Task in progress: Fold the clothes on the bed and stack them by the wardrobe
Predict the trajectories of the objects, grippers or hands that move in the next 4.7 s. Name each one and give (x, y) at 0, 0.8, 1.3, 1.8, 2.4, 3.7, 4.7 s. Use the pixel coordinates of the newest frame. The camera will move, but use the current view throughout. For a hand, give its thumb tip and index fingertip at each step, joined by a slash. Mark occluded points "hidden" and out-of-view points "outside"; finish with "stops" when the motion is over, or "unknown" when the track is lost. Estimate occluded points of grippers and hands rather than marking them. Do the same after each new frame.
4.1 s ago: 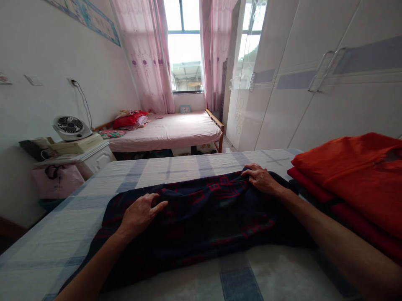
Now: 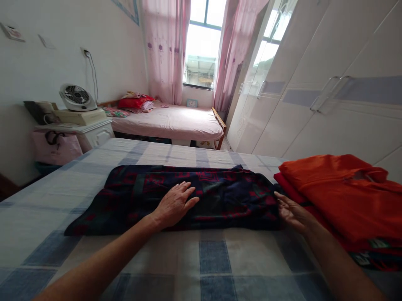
dark navy and red patterned cardigan: (198, 199) (188, 197) (155, 202) (155, 201) (176, 245) (180, 246) (178, 232)
left hand: (199, 199)/(197, 189) (201, 159)/(214, 164) (21, 264)/(27, 245) (117, 210)/(115, 207) (144, 187)/(147, 178) (162, 195)/(164, 189) (167, 199)/(165, 185)
right hand: (273, 197)/(275, 193) (205, 155)/(204, 154) (179, 164)/(182, 155) (182, 166)/(182, 167) (230, 253)/(224, 225) (206, 191)/(206, 189) (191, 193)/(192, 182)

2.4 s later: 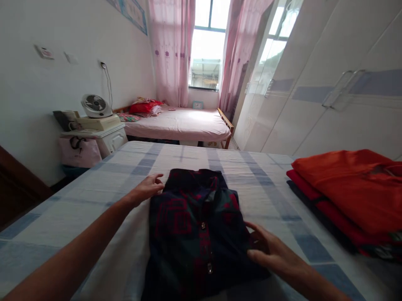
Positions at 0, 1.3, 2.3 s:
dark navy and red patterned cardigan: (198, 234) (201, 237) (197, 225)
left hand: (167, 183)/(168, 175) (183, 190)/(183, 185) (185, 194)/(182, 182)
right hand: (250, 240)/(242, 217) (222, 187)/(221, 185) (207, 189)/(206, 179)

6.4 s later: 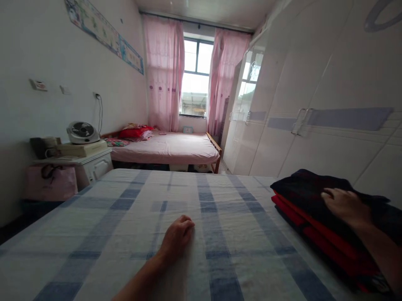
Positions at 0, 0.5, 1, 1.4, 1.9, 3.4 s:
dark navy and red patterned cardigan: hidden (326, 205) (326, 205) (326, 205) (326, 205) (335, 202)

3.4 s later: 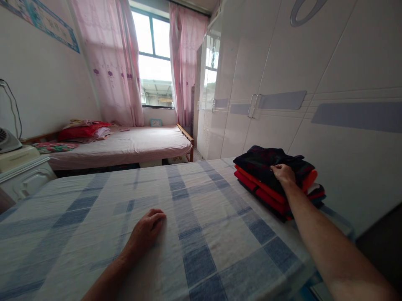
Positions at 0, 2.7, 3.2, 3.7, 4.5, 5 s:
dark navy and red patterned cardigan: (273, 166) (103, 261) (64, 248) (16, 233) outside outside
orange jacket: (276, 187) (276, 187) (276, 187) (280, 170) (243, 182) (113, 198)
left hand: (162, 220)/(167, 220) (86, 271)/(90, 245) unknown
right hand: (271, 167)/(273, 169) (223, 193)/(221, 193) (223, 194)/(220, 194) (267, 164)/(271, 160) (229, 179)/(229, 178) (181, 149)/(178, 150)

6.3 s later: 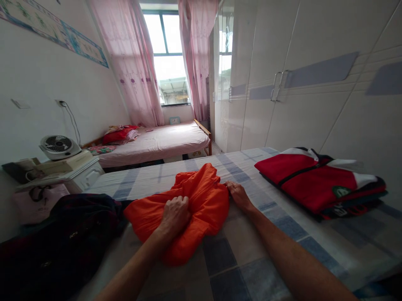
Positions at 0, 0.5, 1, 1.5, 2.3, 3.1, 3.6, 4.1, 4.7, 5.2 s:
orange jacket: (182, 211) (182, 211) (166, 181) (159, 221) (110, 169) (48, 244) (41, 242) stops
red, white and black track jacket: (314, 178) (314, 178) (314, 178) (314, 178) (314, 178) (314, 178) (314, 178) (314, 178) (301, 180) (216, 186)
left hand: (183, 208)/(185, 205) (187, 213)/(188, 210) (141, 150)/(138, 144) (156, 202)/(148, 185) (53, 139)/(39, 123) (114, 209)/(114, 190) (143, 214)/(149, 215) (169, 219)/(169, 211) (173, 213)/(174, 205) (173, 213)/(174, 197)
right hand: (227, 181)/(221, 188) (227, 182)/(222, 190) (226, 184)/(221, 189) (224, 185)/(220, 190) (223, 187)/(221, 190) (223, 187)/(220, 190) (224, 187)/(219, 189) (258, 161)/(256, 157) (291, 164)/(298, 157) (199, 137)/(201, 134)

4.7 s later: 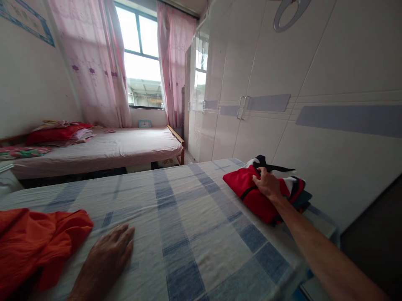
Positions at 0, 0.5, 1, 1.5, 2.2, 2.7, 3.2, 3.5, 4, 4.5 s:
red, white and black track jacket: (261, 188) (170, 212) (150, 236) (114, 213) (114, 274) (107, 264) hidden outside hidden hidden
left hand: (131, 241)/(134, 229) (130, 243)/(133, 220) (133, 249)/(136, 245) (77, 170)/(80, 167) (135, 268)/(136, 217) (103, 215)/(114, 197) unknown
right hand: (253, 175)/(258, 169) (170, 148)/(173, 145) (198, 190)/(198, 191) (199, 199)/(196, 197) stops

